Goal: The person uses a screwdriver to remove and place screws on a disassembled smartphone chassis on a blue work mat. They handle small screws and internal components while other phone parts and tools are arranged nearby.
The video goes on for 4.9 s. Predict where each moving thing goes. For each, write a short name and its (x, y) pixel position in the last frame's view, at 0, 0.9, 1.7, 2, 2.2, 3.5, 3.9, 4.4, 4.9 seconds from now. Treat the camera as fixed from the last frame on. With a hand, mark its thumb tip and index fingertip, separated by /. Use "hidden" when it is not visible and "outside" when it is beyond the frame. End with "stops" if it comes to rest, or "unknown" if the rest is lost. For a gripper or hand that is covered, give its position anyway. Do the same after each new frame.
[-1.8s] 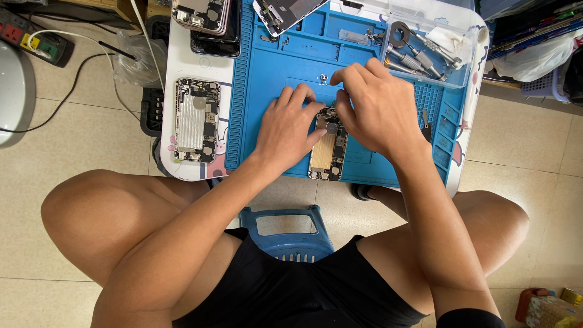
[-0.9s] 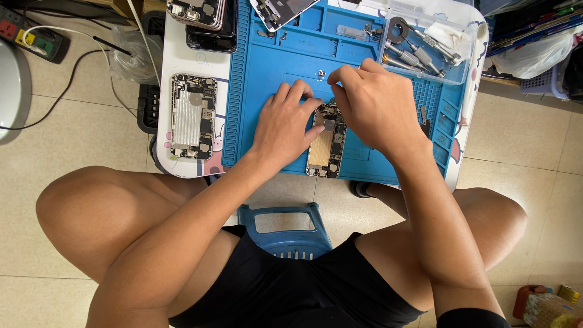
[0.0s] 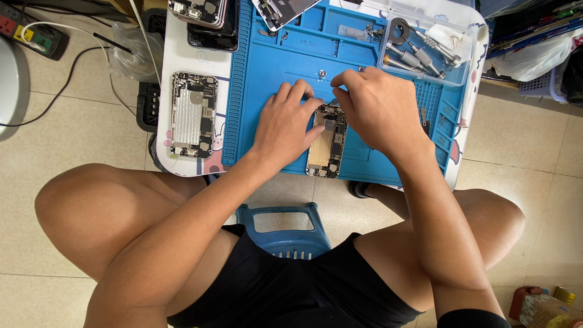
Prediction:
right hand: (342, 87)/(344, 86) (344, 86)/(343, 86) (340, 89)/(338, 88) (337, 83)/(345, 87) (335, 90)/(338, 86) (341, 88)/(339, 80) (336, 86)/(346, 94) (337, 85)/(344, 91) (358, 84)/(358, 78)

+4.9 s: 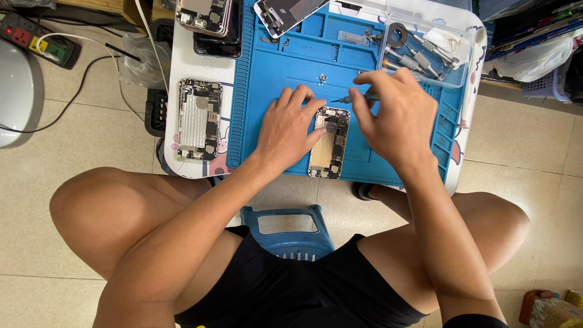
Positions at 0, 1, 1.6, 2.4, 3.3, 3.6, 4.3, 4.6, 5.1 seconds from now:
blue precision screwdriver: (363, 97) (385, 103) (385, 103) (382, 87) (364, 85) (364, 84) (364, 85) (383, 84) (388, 98)
left hand: (321, 132)/(323, 106) (322, 128)/(323, 113) (322, 126)/(323, 112) (322, 125)/(324, 112) (323, 125)/(323, 112) (323, 125)/(322, 113) (324, 124)/(321, 113) (321, 99)/(322, 91) (345, 106)/(348, 97)
right hand: (356, 87)/(356, 82) (372, 102)/(373, 107) (374, 102)/(373, 106) (369, 84)/(366, 80) (350, 82)/(351, 77) (350, 81)/(351, 76) (350, 81)/(351, 76) (371, 80)/(365, 80) (388, 92)/(378, 96)

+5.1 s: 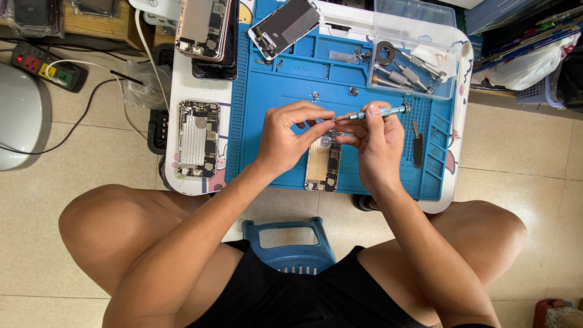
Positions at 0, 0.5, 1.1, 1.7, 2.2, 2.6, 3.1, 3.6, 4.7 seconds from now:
blue precision screwdriver: (375, 113) (375, 113) (386, 116) (383, 116) (382, 116) (382, 117) (386, 112) (413, 102) (414, 108)
left hand: (334, 122)/(336, 114) (333, 123)/(337, 118) (334, 124)/(335, 121) (332, 124)/(334, 122) (331, 123)/(335, 120) (331, 124)/(334, 120) (324, 119)/(329, 117) (288, 116)/(290, 117) (284, 123)/(291, 118)
right hand: (374, 107)/(366, 111) (369, 109)/(362, 112) (375, 111)/(371, 112) (371, 112)/(367, 113) (369, 113)/(367, 112) (368, 113)/(366, 113) (378, 106)/(371, 108) (421, 93)/(406, 92) (411, 116)/(419, 103)

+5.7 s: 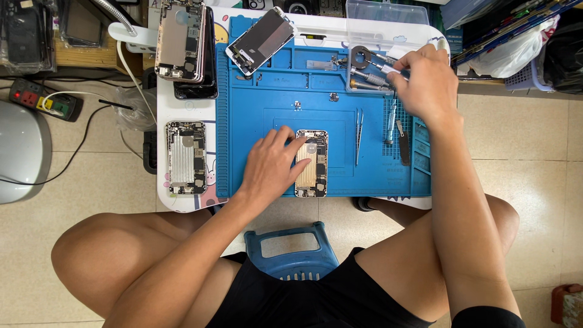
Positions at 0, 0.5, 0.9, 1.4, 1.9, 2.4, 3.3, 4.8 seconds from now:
gray metal precision screwdriver: (388, 70) (370, 100) (327, 125) (322, 129) (322, 129) (318, 125) hidden (308, 127)
right hand: (391, 74)/(398, 69) (364, 99)/(365, 93) (319, 127)/(325, 122) (314, 131)/(320, 125) (314, 130)/(320, 124) (312, 128)/(315, 122) (303, 113)/(303, 116) (313, 130)/(313, 120)

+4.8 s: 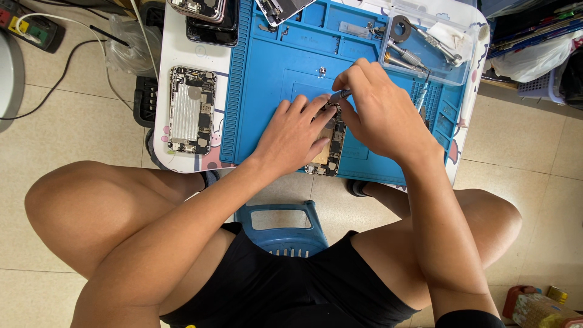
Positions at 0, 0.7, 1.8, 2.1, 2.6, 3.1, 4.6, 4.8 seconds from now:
gray metal precision screwdriver: (342, 95) (341, 95) (333, 95) (335, 95) (336, 94) (334, 95) (452, 51) (442, 50)
right hand: (343, 100)/(344, 88) (342, 96)/(342, 92) (333, 76)/(343, 82) (339, 77)/(344, 80) (339, 75)/(344, 80) (335, 77)/(340, 79) (454, 55)/(455, 45) (445, 56)/(445, 45)

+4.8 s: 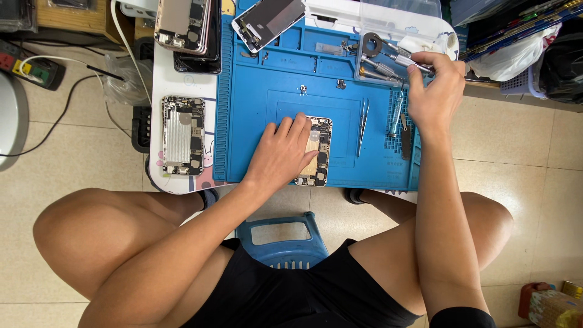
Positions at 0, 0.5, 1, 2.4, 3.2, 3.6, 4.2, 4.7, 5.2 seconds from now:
blue precision screwdriver: (396, 113) (396, 113) (396, 113) (382, 126) (375, 123) (372, 123) (373, 120) (373, 120) (369, 109)
left hand: (318, 152)/(305, 118) (317, 150)/(306, 118) (284, 110)/(278, 112) (324, 112)/(326, 113) (322, 108)/(330, 114) (321, 109)/(329, 115) (317, 109)/(330, 114) (318, 109)/(330, 115) (303, 112)/(299, 104)
right hand: (414, 66)/(413, 57) (405, 67)/(404, 59) (420, 63)/(417, 61) (363, 130)/(370, 113) (358, 116)/(359, 115) (354, 117)/(356, 116) (356, 114)/(354, 114) (355, 114)/(354, 114) (353, 102)/(349, 107)

